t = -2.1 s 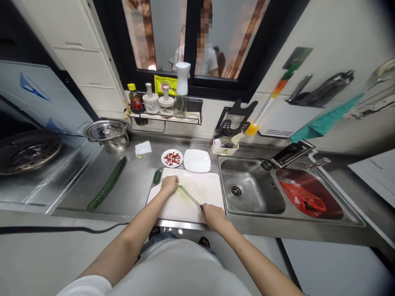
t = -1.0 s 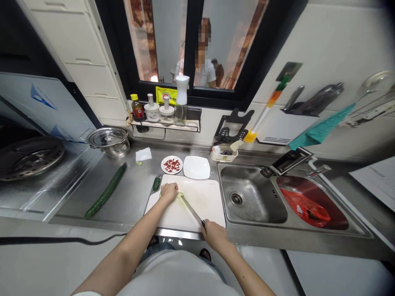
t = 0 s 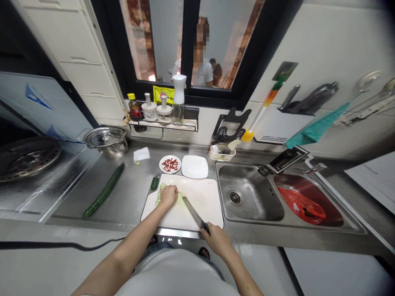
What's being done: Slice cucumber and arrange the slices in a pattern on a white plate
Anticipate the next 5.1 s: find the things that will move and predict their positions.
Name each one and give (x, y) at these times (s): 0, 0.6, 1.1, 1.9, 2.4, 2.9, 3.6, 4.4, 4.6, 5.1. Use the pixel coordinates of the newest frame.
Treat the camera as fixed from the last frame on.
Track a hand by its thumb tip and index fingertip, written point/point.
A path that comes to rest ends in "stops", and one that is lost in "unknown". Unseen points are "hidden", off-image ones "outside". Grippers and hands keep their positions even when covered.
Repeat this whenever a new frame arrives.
black-handled kitchen knife: (196, 216) (197, 214) (195, 212) (208, 203) (215, 208) stops
square white plate: (194, 166) (194, 166) (194, 166) (194, 166) (194, 166) (194, 166) (194, 166) (196, 166) (196, 167) (192, 181)
thin cucumber slice: (180, 195) (177, 196) (161, 207) (157, 207) (158, 207) hidden hidden hidden hidden hidden
left hand: (175, 192)/(176, 193) (175, 196)/(175, 194) (158, 207)/(159, 204) (152, 208)/(154, 205) (153, 208)/(154, 207) (164, 198)/(165, 196) (182, 177)/(180, 175) (184, 175)/(185, 176) (184, 173)/(185, 175) (176, 187)/(176, 191)
right hand: (204, 229)/(205, 231) (205, 226)/(206, 227) (203, 224)/(205, 225) (210, 213)/(212, 216) (214, 207)/(216, 214) (216, 211)/(218, 211) (213, 181)/(215, 181) (207, 174)/(209, 177) (208, 174)/(210, 177) (208, 186)/(210, 191)

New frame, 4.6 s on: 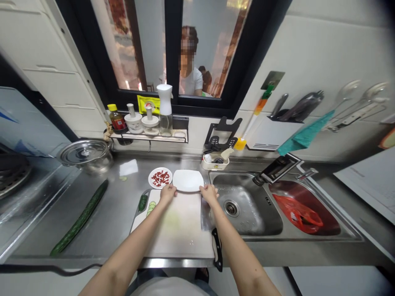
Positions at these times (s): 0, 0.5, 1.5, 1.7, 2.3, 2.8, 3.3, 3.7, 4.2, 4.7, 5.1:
square white plate: (188, 180) (183, 200) (176, 222) stops
thin cucumber slice: hidden hidden hidden hidden (145, 232) (141, 235) (143, 233) (154, 230) (169, 232) (171, 228) (176, 218)
left hand: (175, 188)/(176, 191) (166, 207)/(165, 212) (157, 238)/(155, 242) (156, 239)/(156, 241) (151, 236)/(151, 237) (139, 237)/(137, 233) (141, 236)/(141, 235) (150, 233)/(150, 234) (167, 232)/(167, 232) (169, 229)/(168, 225) (175, 215)/(175, 216)
right hand: (201, 186)/(203, 189) (201, 203)/(203, 208) (193, 234)/(195, 237) (193, 235)/(194, 238) (194, 233)/(196, 232) (196, 230)/(196, 229) (196, 230)/(194, 230) (191, 229)/(189, 227) (172, 232)/(170, 233) (177, 227)/(174, 230) (179, 219)/(176, 220)

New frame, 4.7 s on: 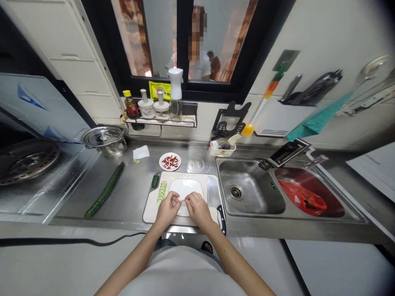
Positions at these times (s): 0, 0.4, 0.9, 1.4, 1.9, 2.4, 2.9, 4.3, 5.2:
thin cucumber slice: (182, 201) (186, 192) (186, 191) (186, 189) (184, 186) stops
left hand: (180, 201)/(179, 198) (185, 189)/(185, 191) (186, 190)/(184, 185) (187, 189)/(183, 182) (184, 188)/(184, 181) (182, 185)/(184, 179) (184, 185)/(184, 184) (183, 183)/(185, 181) (183, 183)/(184, 181)
right hand: (188, 199)/(185, 202) (190, 193)/(187, 194) (189, 193)/(187, 194) (189, 190)/(187, 191) (187, 188)/(186, 189) stops

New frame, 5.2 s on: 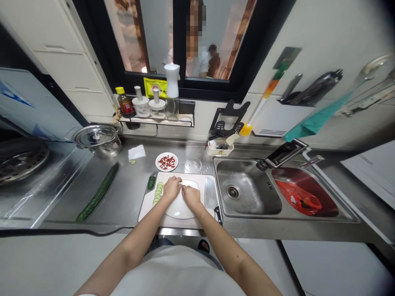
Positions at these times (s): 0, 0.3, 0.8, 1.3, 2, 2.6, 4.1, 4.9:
thin cucumber slice: hidden hidden (156, 205) (156, 205) (156, 204) (157, 203) (180, 202) (181, 199)
left hand: (180, 184)/(181, 182) (176, 184)/(177, 181) (154, 199)/(153, 196) (155, 206)/(150, 205) (154, 206)/(152, 208) (156, 204)/(153, 206) (176, 196)/(181, 206) (178, 199)/(180, 196)
right hand: (183, 188)/(183, 189) (185, 188)/(185, 188) (190, 198)/(187, 198) (190, 200)/(188, 200) (192, 201)/(189, 202) (193, 202)/(191, 203) (183, 199)/(182, 202) (182, 200)/(180, 202)

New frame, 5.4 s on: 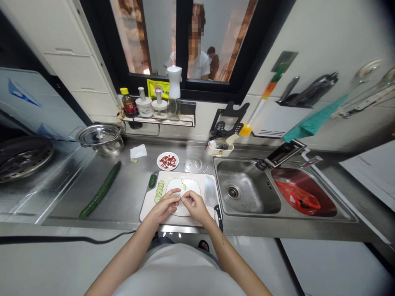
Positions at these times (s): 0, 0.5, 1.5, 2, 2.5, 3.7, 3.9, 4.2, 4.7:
thin cucumber slice: (180, 197) (180, 195) (182, 188) (182, 184) stops
left hand: (180, 198)/(180, 190) (183, 197)/(181, 189) (184, 192)/(182, 185) (182, 187)/(181, 184) (181, 185)/(180, 183) stops
right hand: (183, 198)/(182, 200) (182, 198)/(183, 200) (186, 189)/(186, 191) (188, 184)/(186, 186) stops

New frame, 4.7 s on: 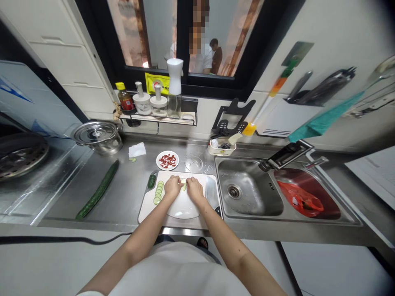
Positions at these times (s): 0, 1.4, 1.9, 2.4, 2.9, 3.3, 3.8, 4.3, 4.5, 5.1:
left hand: (182, 183)/(179, 183) (182, 183)/(179, 183) (182, 183)/(179, 183) (182, 184)/(180, 184) (181, 184)/(180, 185) (181, 184)/(180, 185) (182, 183)/(180, 184) (175, 182)/(174, 180) (168, 184)/(168, 184) (152, 201)/(152, 201)
right hand: (187, 183)/(187, 183) (192, 184)/(191, 185) (191, 186)/(190, 187) (190, 190)/(189, 190) (190, 193)/(188, 188) (189, 191)/(188, 186) (189, 190)/(189, 188) (190, 192)/(189, 188) (192, 194)/(190, 190) (194, 201)/(190, 199)

